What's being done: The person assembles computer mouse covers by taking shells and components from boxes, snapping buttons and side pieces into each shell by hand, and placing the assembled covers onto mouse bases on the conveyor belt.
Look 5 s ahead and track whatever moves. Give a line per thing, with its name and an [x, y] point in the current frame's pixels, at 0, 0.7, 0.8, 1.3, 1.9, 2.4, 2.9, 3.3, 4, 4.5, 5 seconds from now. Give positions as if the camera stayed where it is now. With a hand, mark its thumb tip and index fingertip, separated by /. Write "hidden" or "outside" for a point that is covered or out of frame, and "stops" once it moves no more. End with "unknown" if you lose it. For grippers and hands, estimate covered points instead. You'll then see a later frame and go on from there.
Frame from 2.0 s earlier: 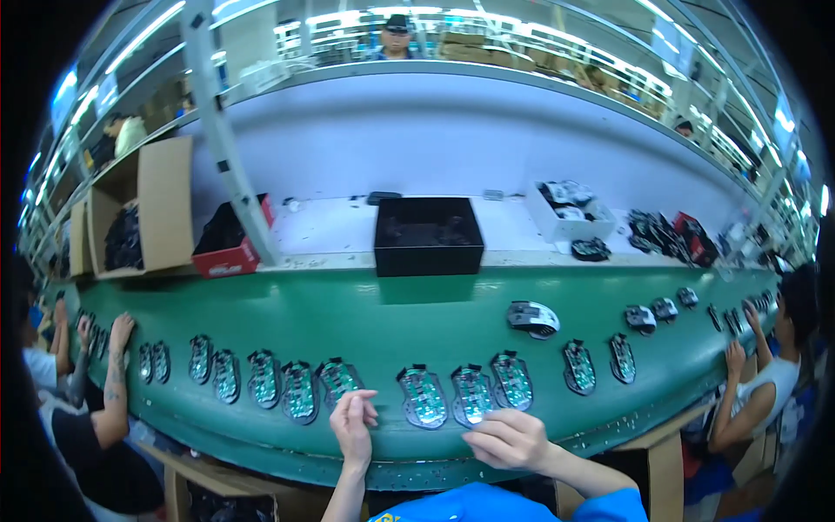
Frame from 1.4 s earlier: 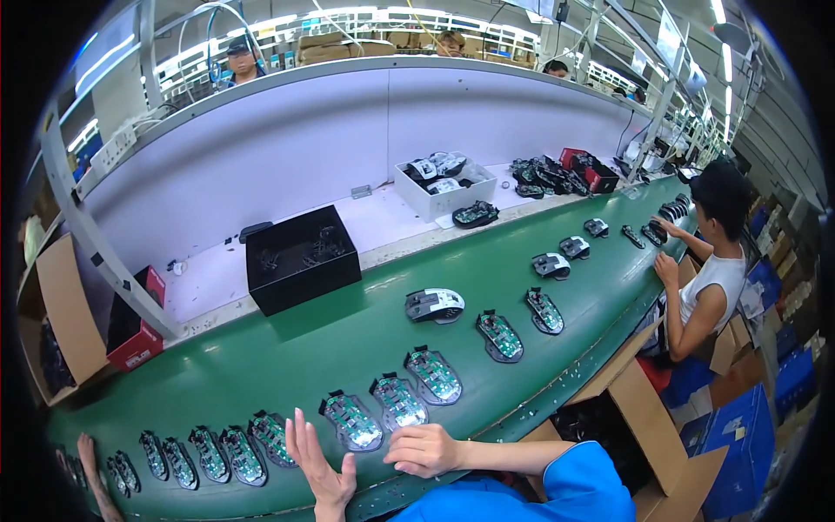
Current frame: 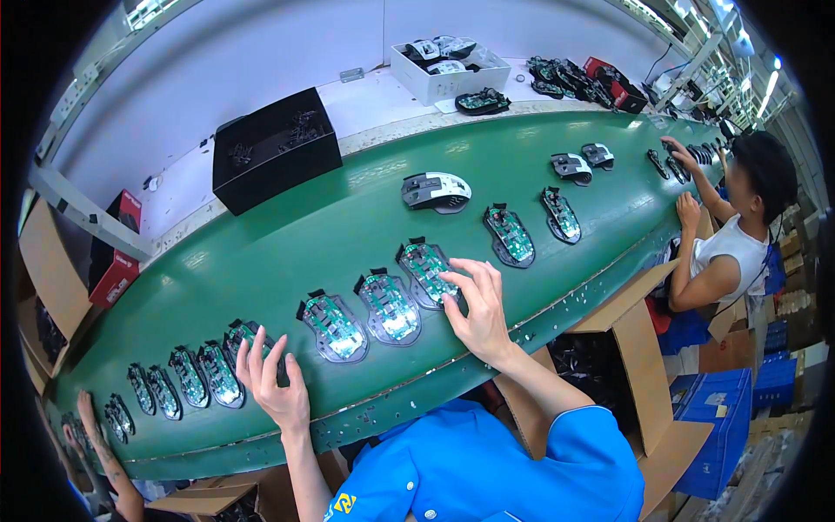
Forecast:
white mouse top shell with black trim: [454, 46] [454, 46] [454, 46] [454, 46] [454, 46] [454, 46] [454, 46] [454, 46] [457, 45] [268, 204] [219, 397]
left hand: [286, 361]/[280, 340] [279, 361]/[249, 338] [295, 363]/[288, 338] outside/[493, 502] [392, 521]/[431, 515] [308, 359]/[320, 373] [309, 350]/[299, 334] [282, 360]/[273, 349] [285, 354]/[277, 346] [290, 354]/[256, 321] [231, 403]/[225, 345]
right hand: [450, 298]/[447, 275] [454, 289]/[451, 287] [447, 291]/[444, 291] [452, 283]/[445, 286] [456, 281]/[450, 285] [456, 295]/[451, 310] [442, 254]/[447, 254] [468, 62]/[480, 72] [478, 48]/[485, 52] [307, 156]/[297, 131] [252, 366]/[234, 332]

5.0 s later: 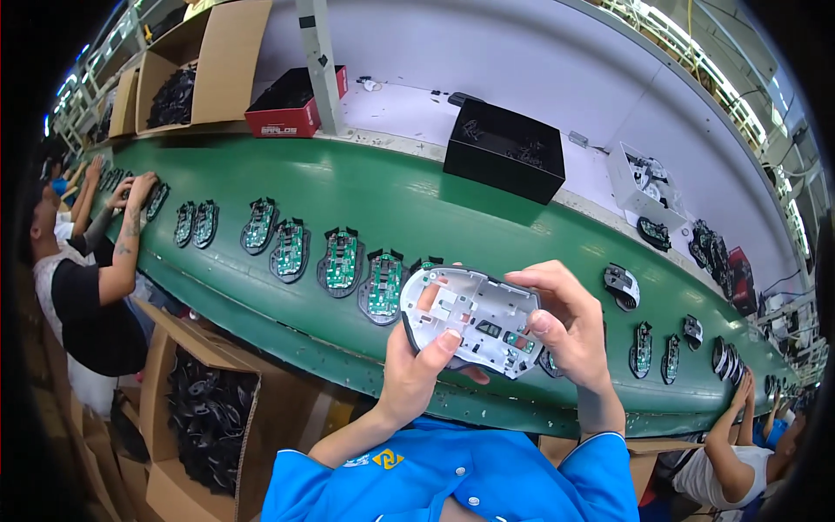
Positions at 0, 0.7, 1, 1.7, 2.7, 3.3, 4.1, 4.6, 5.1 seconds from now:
white mouse top shell with black trim: [472, 320] [489, 333] [496, 340] [490, 340] [501, 352] [511, 360] [511, 359] [500, 353] [503, 358]
left hand: [452, 330]/[444, 274] [483, 357]/[457, 280] [491, 365]/[462, 293] [484, 343]/[469, 288] [488, 363]/[479, 297] [508, 393]/[495, 309] [509, 379]/[497, 313] [486, 346]/[474, 303] [485, 346]/[467, 305]
right hand: [525, 318]/[513, 278] [530, 326]/[523, 289] [531, 331]/[523, 297] [524, 335]/[523, 308] [509, 333]/[508, 305] [510, 338]/[511, 313] [510, 339]/[516, 314] [513, 343]/[509, 311] [522, 332]/[510, 319]

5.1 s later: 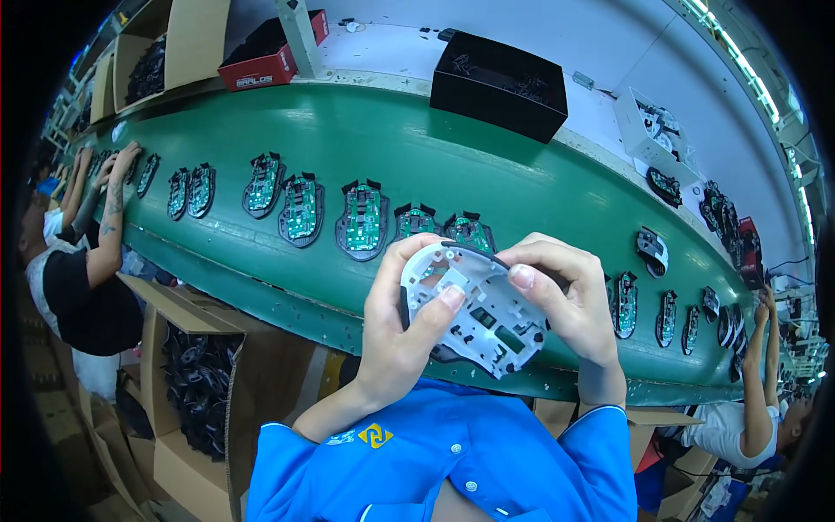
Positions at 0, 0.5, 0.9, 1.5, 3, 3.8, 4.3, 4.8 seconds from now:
white mouse top shell with black trim: [475, 309] [469, 305] [482, 338] [475, 332] [466, 312] [467, 308] [468, 313] [492, 335]
left hand: [458, 294]/[440, 244] [450, 288]/[444, 231] [435, 282]/[453, 235] [414, 273]/[429, 227] [406, 275]/[419, 241] [418, 274]/[427, 237] [417, 277]/[408, 212] [447, 303]/[458, 245]
right hand: [508, 277]/[495, 262] [508, 282]/[499, 259] [505, 291]/[488, 275] [507, 272]/[478, 265] [512, 318]/[512, 269] [512, 320]/[516, 269] [510, 330]/[517, 280] [496, 318]/[498, 284]

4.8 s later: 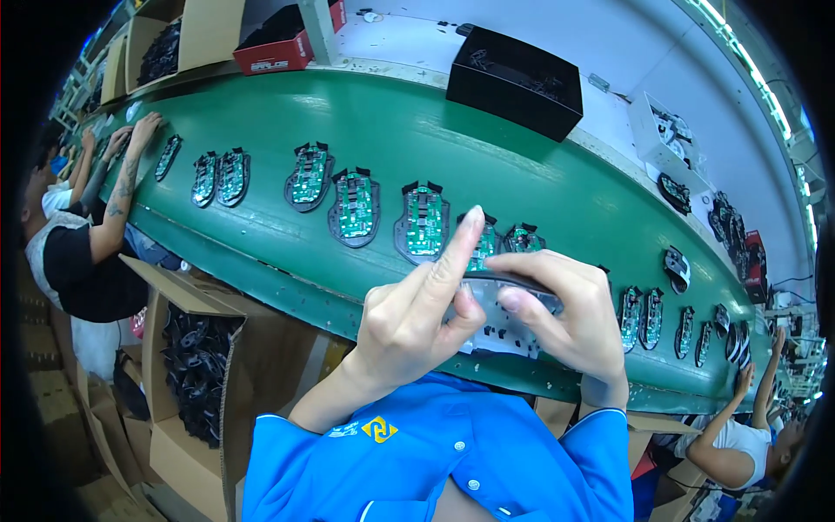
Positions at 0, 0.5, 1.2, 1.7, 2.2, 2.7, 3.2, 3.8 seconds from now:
white mouse top shell with black trim: [498, 316] [526, 343] [521, 314] [517, 258] [525, 256] [526, 260] [531, 258] [535, 256]
left hand: [452, 280]/[465, 211] [470, 303]/[517, 238] [486, 285]/[505, 185] [526, 275]/[507, 200] [536, 256]/[524, 201] [536, 264]/[521, 208] [540, 262]/[524, 207] [543, 260]/[526, 200]
right hand: [504, 298]/[507, 264] [509, 302]/[503, 304] [524, 261]/[513, 259] [557, 220]/[548, 211] [566, 227]/[557, 214] [570, 237]/[558, 221] [580, 234]/[562, 219] [582, 235]/[567, 215]

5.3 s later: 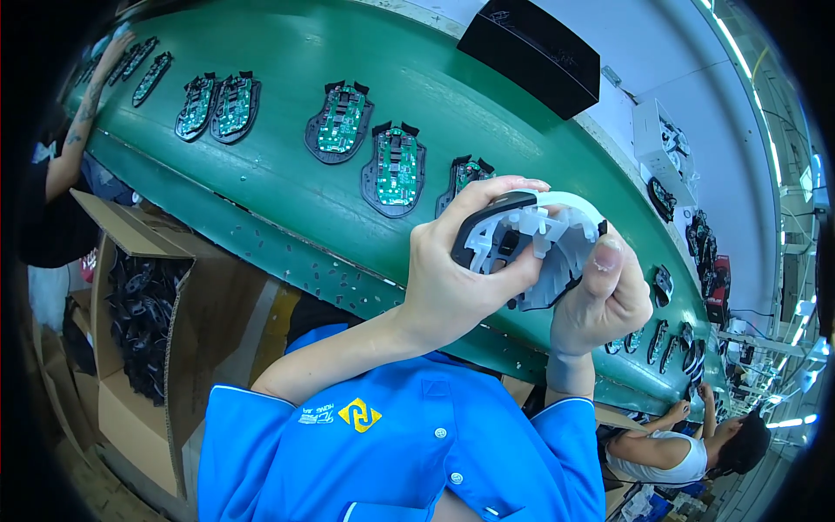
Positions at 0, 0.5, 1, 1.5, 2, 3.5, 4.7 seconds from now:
white mouse top shell with black trim: [528, 248] [527, 242] [520, 238] [522, 240] [529, 246] [517, 251] [479, 281]
left hand: [535, 249]/[531, 183] [534, 242]/[513, 184] [529, 239]/[501, 176] [522, 241]/[502, 176] [524, 253]/[505, 184] [491, 263]/[503, 173] [469, 255]/[488, 187]
right hand: [595, 236]/[576, 205] [599, 229]/[583, 200] [564, 239]/[555, 197] [604, 252]/[560, 210] [609, 259]/[565, 210] [586, 216]/[561, 260] [501, 259]/[509, 210]

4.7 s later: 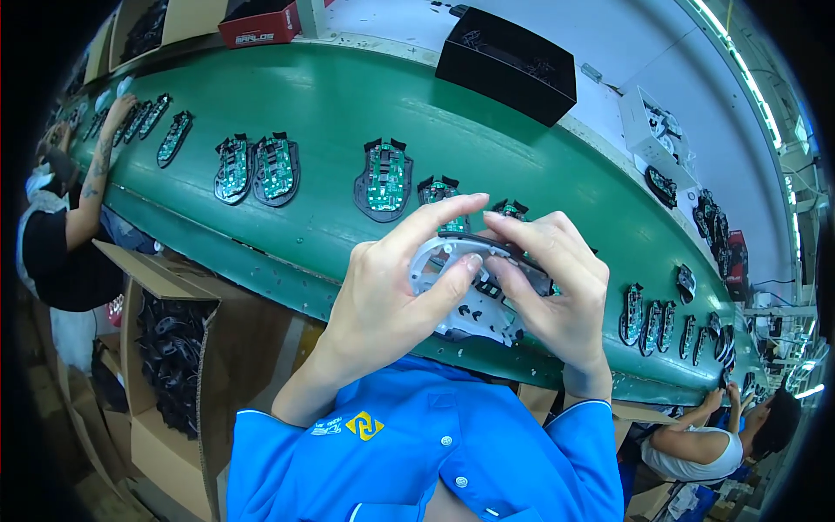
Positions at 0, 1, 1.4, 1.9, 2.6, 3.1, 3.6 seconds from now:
left hand: [466, 264]/[475, 203] [467, 260]/[474, 210] [471, 263]/[479, 214] [468, 263]/[489, 227] [457, 258]/[479, 231] [485, 276]/[499, 216] [458, 241]/[470, 201]
right hand: [498, 266]/[494, 218] [504, 258]/[502, 228] [503, 257]/[510, 232] [505, 255]/[513, 237] [502, 268]/[505, 245] [496, 270]/[503, 236] [559, 256]/[522, 225]

